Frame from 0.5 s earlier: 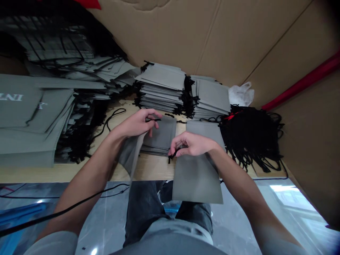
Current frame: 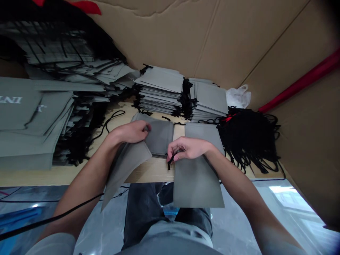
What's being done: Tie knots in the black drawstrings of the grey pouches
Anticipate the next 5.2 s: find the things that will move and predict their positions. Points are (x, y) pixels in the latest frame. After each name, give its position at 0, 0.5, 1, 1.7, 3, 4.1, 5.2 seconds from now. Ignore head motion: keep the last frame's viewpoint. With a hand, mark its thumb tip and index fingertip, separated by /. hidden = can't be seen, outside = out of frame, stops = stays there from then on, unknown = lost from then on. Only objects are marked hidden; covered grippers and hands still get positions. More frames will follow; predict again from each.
grey drawstring pouch: (126, 164) (135, 166) (143, 166) (150, 164) (162, 168) (159, 176) (163, 175)
grey drawstring pouch: (197, 181) (189, 169) (183, 163) (184, 162) (195, 160) (195, 165) (197, 163)
left hand: (145, 136)/(151, 132) (175, 129)/(173, 126) (177, 126)/(172, 127) (175, 129)/(168, 124) (174, 128)/(174, 126) (170, 137)/(172, 135) (173, 134)/(174, 133)
right hand: (172, 162)/(171, 160) (178, 138)/(176, 135) (175, 130)/(174, 126) (177, 129)/(176, 125) (176, 126)/(175, 126) (175, 135)/(173, 132) (177, 133)/(176, 130)

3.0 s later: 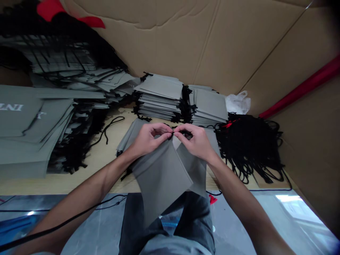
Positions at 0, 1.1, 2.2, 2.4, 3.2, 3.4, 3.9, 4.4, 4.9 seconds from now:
grey drawstring pouch: (159, 177) (156, 186) (160, 186) (162, 186) (156, 183) (159, 179) (162, 186) (161, 181) (152, 180)
grey drawstring pouch: (194, 169) (194, 174) (196, 172) (197, 173) (194, 176) (195, 173) (195, 172) (196, 170) (194, 177)
left hand: (173, 135)/(173, 133) (169, 144)/(170, 142) (171, 141)/(173, 140) (169, 142)/(173, 142) (169, 140)/(172, 140) (168, 139)/(171, 141) (168, 143)/(168, 140) (177, 142)/(173, 139) (175, 145)/(173, 144)
right hand: (175, 133)/(174, 133) (174, 142)/(171, 139) (176, 141)/(175, 137) (176, 141)/(174, 139) (174, 139)/(174, 136) (174, 140)/(174, 137) (172, 139)/(173, 137) (177, 137)/(178, 135) (176, 139)/(177, 136)

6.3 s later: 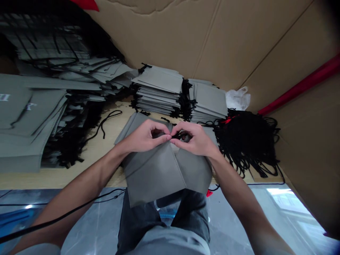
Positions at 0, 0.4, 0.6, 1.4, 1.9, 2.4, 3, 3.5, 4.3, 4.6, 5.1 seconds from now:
grey drawstring pouch: (153, 172) (145, 177) (150, 172) (152, 169) (155, 169) (155, 168) (156, 168) (157, 169) (159, 172) (159, 172) (163, 172)
grey drawstring pouch: (195, 170) (191, 170) (192, 168) (191, 164) (189, 156) (190, 155) (192, 160) (194, 167) (196, 169) (196, 171) (199, 178)
left hand: (173, 140)/(170, 141) (171, 141)/(165, 143) (170, 135)/(167, 138) (173, 134)/(172, 130) (172, 129)/(170, 126) (172, 130)/(169, 125) (172, 130)/(170, 123) (174, 131)/(169, 124) (169, 129)/(172, 131) (164, 129)/(171, 132) (168, 129)/(171, 132)
right hand: (171, 141)/(172, 137) (172, 141)/(174, 137) (172, 139)/(173, 132) (178, 129)/(177, 127) (179, 128)/(183, 121) (179, 128)/(185, 122) (183, 129)/(181, 128) (173, 131)/(172, 130) (177, 131)/(173, 130) (174, 133)/(173, 131) (175, 131)/(176, 129)

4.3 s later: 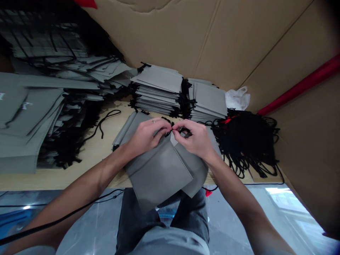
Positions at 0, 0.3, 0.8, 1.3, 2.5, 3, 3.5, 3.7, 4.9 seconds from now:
grey drawstring pouch: (158, 172) (158, 173) (161, 173) (161, 174) (157, 177) (150, 175) (152, 173) (151, 173) (143, 185)
grey drawstring pouch: (195, 169) (195, 172) (198, 179) (197, 175) (198, 178) (195, 174) (194, 171) (194, 171) (197, 183)
left hand: (168, 129)/(171, 131) (163, 129)/(170, 132) (167, 129)/(170, 132) (168, 134)/(171, 134) (172, 139)/(167, 144) (170, 136)/(165, 141) (171, 136)/(166, 141) (171, 136)/(167, 141) (173, 141)/(167, 145)
right hand: (176, 131)/(173, 130) (173, 133)/(172, 131) (174, 131)/(175, 129) (172, 133)/(173, 130) (174, 140)/(174, 133) (177, 133)/(177, 128) (176, 133)/(176, 127) (176, 134)/(177, 127) (172, 142)/(174, 137)

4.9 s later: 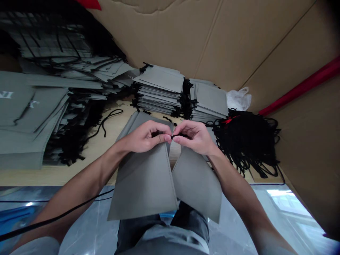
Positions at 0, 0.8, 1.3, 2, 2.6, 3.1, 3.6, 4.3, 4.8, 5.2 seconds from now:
grey drawstring pouch: (144, 182) (154, 170) (155, 169) (157, 164) (156, 165) (156, 164) (156, 164) (157, 164) (155, 164) (154, 166)
grey drawstring pouch: (198, 181) (191, 160) (192, 159) (192, 162) (191, 163) stops
left hand: (174, 140)/(168, 144) (172, 128)/(171, 126) (173, 127)/(170, 125) (171, 126)/(171, 125) (172, 127)/(171, 125) (171, 128)/(172, 126) (172, 128)/(171, 126) (172, 128)/(172, 126) (172, 129)/(172, 128) (175, 132)/(174, 126)
right hand: (173, 141)/(175, 136) (180, 127)/(185, 121) (175, 132)/(181, 128) (174, 133)/(181, 128) (174, 133)/(181, 129) (174, 133)/(181, 129) (174, 133)/(181, 130) (173, 132)/(180, 130) (179, 128)/(182, 125) (177, 132)/(180, 129)

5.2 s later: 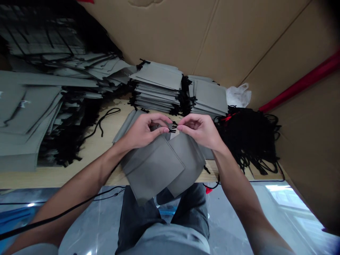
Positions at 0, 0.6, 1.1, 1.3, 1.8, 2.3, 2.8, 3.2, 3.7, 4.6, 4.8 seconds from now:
grey drawstring pouch: (152, 165) (152, 166) (153, 166) (153, 166) (153, 166) (154, 166) (151, 172) (152, 172) (152, 170) (150, 168) (151, 168)
left hand: (174, 131)/(172, 124) (174, 132)/(172, 123) (173, 130)/(171, 129) (172, 130)/(171, 129) (173, 131)/(173, 126) (172, 129)/(172, 127) (173, 134)/(172, 127) (172, 133)/(171, 127) (170, 131)/(168, 126) (171, 134)/(173, 132) (170, 132)/(173, 132)
right hand: (176, 130)/(179, 127) (174, 131)/(177, 129) (174, 130)/(178, 128) (174, 130)/(178, 128) (174, 131)/(179, 128) (173, 133)/(177, 132) (172, 133)/(176, 130) (172, 138)/(175, 129) (173, 131)/(174, 129) (176, 128)/(176, 127) (177, 129)/(176, 129)

